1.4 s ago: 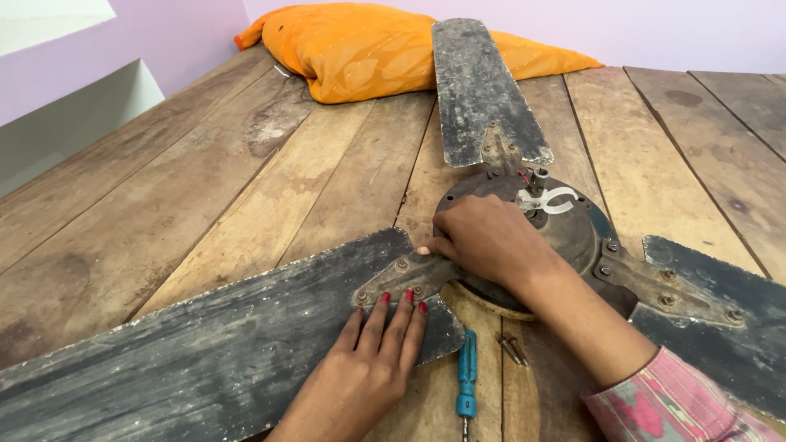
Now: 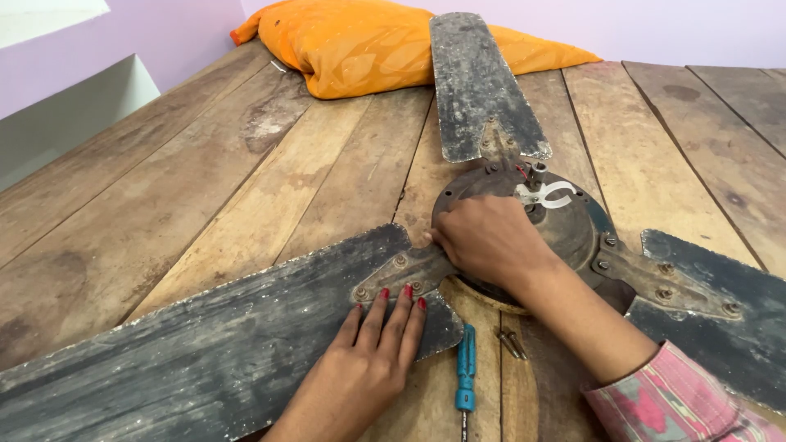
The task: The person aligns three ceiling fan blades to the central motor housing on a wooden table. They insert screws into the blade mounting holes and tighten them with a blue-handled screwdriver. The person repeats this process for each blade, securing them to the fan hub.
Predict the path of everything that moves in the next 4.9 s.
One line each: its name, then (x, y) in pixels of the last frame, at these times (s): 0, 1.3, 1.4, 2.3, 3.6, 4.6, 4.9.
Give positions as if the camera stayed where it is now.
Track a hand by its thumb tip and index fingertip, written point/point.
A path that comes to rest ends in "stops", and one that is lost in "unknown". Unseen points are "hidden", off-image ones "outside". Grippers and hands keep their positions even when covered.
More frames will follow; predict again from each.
right hand: (429, 233)/(457, 236) (421, 231)/(450, 238) (415, 237)/(456, 243) (437, 232)/(439, 222) (448, 232)/(437, 228) (441, 239)/(447, 230) (431, 232)/(447, 233)

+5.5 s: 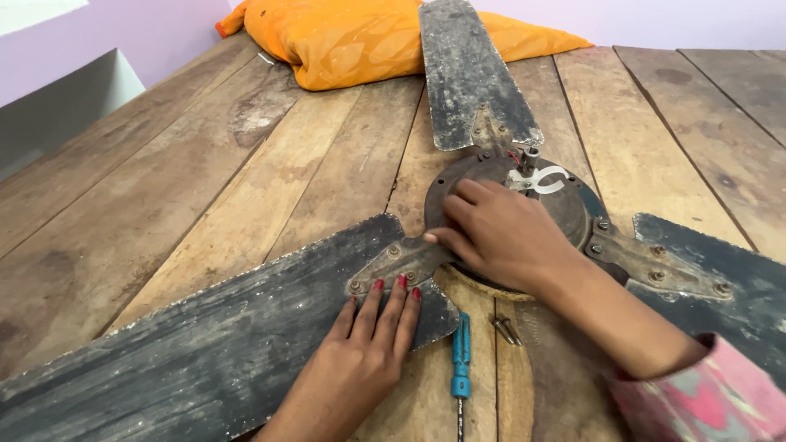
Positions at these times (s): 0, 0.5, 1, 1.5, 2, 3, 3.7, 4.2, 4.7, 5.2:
dark metal screw: (500, 330) hidden hidden hidden (505, 318) (518, 314) (539, 286) (528, 275) (533, 281) (530, 282)
left hand: (384, 342)/(408, 292) (378, 344)/(407, 292) (412, 351)/(429, 290) (524, 392)/(558, 330) (506, 353)/(505, 279) (505, 332)/(516, 316) (508, 330)/(511, 321) (510, 331)/(511, 325) stops
right hand: (431, 234)/(459, 220) (528, 339)/(506, 316) (524, 341)/(495, 311) (507, 353)/(489, 328) (513, 327)/(506, 311) (523, 327)/(516, 309) (544, 290)/(550, 269) (538, 285)/(537, 269) (548, 282)/(540, 264) (549, 287)/(535, 273)

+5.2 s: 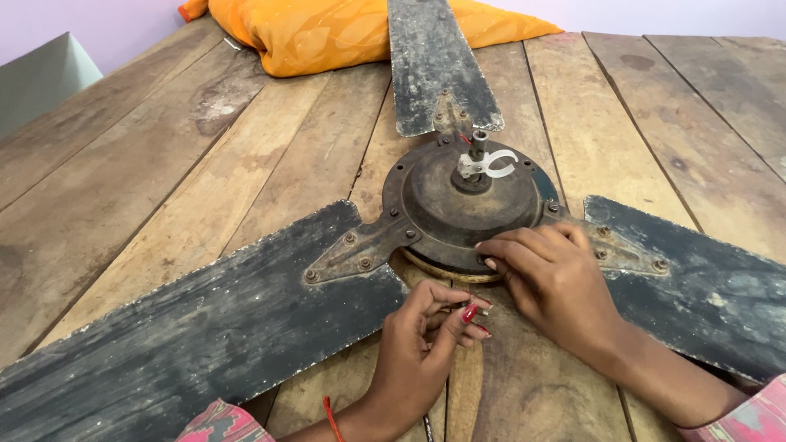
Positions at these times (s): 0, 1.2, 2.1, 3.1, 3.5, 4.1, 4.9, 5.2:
dark metal screw: (459, 306) (392, 171) (401, 168) stops
left hand: (463, 310)/(466, 303) (384, 166)/(384, 161) (395, 168)/(399, 164) (440, 331)/(456, 278) (484, 306)/(504, 254) (514, 249)/(531, 219) (514, 231)/(533, 215) (512, 239)/(535, 218)
right hand: (500, 263)/(486, 250) (459, 299)/(455, 249) (458, 298)/(454, 249) (555, 302)/(523, 249) (598, 291)/(569, 251) (632, 276)/(573, 242) (636, 246)/(572, 226) (635, 267)/(574, 233)

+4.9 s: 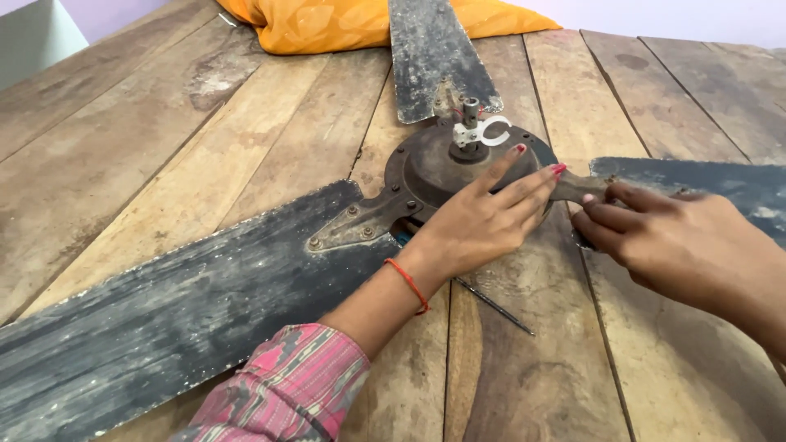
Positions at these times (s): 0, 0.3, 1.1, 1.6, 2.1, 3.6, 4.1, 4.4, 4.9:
blue-handled screwdriver: (467, 286) (467, 286) (467, 286) (467, 286) (467, 286) hidden hidden (430, 262) (446, 256)
left hand: (517, 213)/(536, 198) (514, 221)/(538, 201) (511, 239)/(532, 215) (500, 240)/(525, 200) (511, 254)/(533, 199) (497, 248)/(529, 202) (497, 275)/(505, 243) (458, 299)/(456, 271) (458, 301)/(464, 256)
right hand: (633, 231)/(572, 212) (631, 253)/(574, 219) (609, 269)/(557, 243) (537, 337)/(515, 296) (518, 272)/(537, 230) (505, 289)/(531, 250) (506, 326)/(506, 306) (526, 321)/(501, 288) (526, 308)/(500, 259)

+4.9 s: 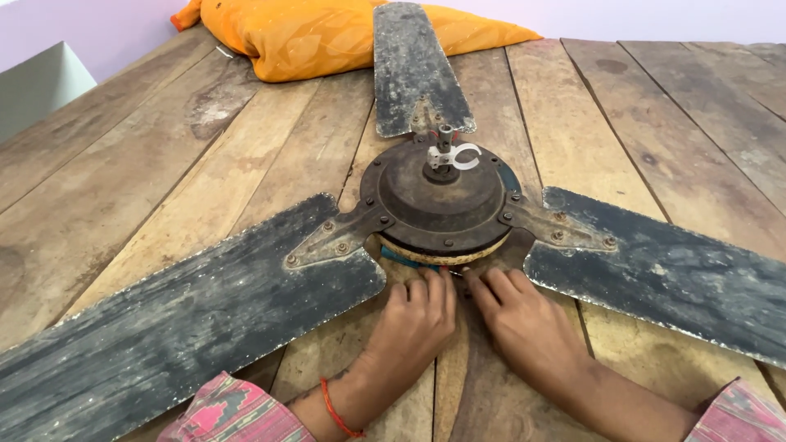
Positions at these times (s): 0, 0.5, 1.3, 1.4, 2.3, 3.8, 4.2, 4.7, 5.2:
blue-handled screwdriver: (424, 266) (413, 269) (440, 287) (442, 288) (446, 290) hidden (565, 86) (604, 121) (583, 93)
dark metal screw: hidden (465, 290) (517, 167) (519, 144) (503, 151) hidden hidden hidden hidden
left hand: (434, 310)/(437, 266) (431, 316)/(429, 284) (437, 321)/(446, 286) (439, 323)/(447, 287) (442, 320)/(448, 289) (497, 254)/(505, 234) (547, 72)/(527, 60) (539, 123)/(501, 115) (575, 116)/(555, 81)
right hand: (499, 313)/(472, 267) (500, 307)/(483, 278) (533, 174)/(507, 147) (525, 149)/(505, 131) (500, 158)/(502, 145) (537, 218)/(532, 200) (582, 79)/(610, 19) (612, 138)/(623, 118) (562, 98)/(581, 69)

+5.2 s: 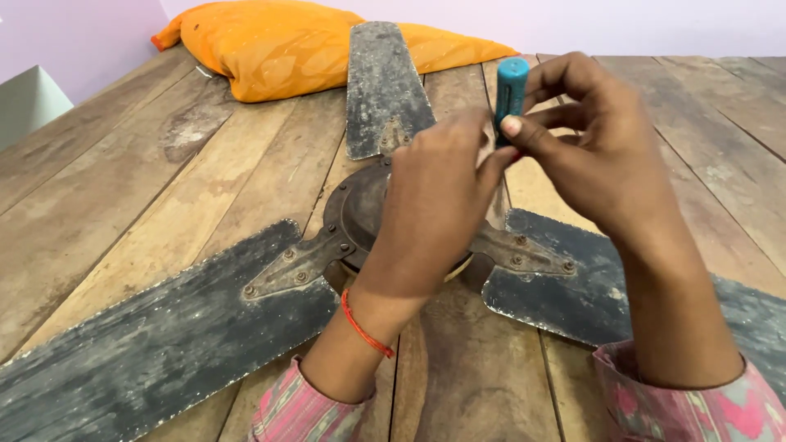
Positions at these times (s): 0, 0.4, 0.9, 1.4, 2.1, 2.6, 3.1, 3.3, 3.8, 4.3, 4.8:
blue-handled screwdriver: (507, 129) (488, 139) (487, 147) (504, 126) (483, 145) (478, 153) hidden hidden hidden hidden hidden
left hand: (513, 146)/(493, 112) (488, 147)/(477, 70) (482, 144)/(484, 67) (503, 159)/(517, 53) (491, 155)/(502, 62) (486, 159)/(503, 65) (490, 145)/(496, 61) (496, 142)/(496, 62) (524, 147)/(508, 70) (525, 146)/(510, 71) (516, 140)/(510, 69)
right hand: (502, 128)/(518, 100) (486, 136)/(501, 113) (478, 140)/(510, 96) (485, 136)/(499, 107) (491, 141)/(498, 91) (477, 136)/(492, 83) (486, 128)/(487, 79) (490, 134)/(486, 81) (493, 120)/(497, 76) (504, 131)/(489, 80) (500, 129)/(485, 81)

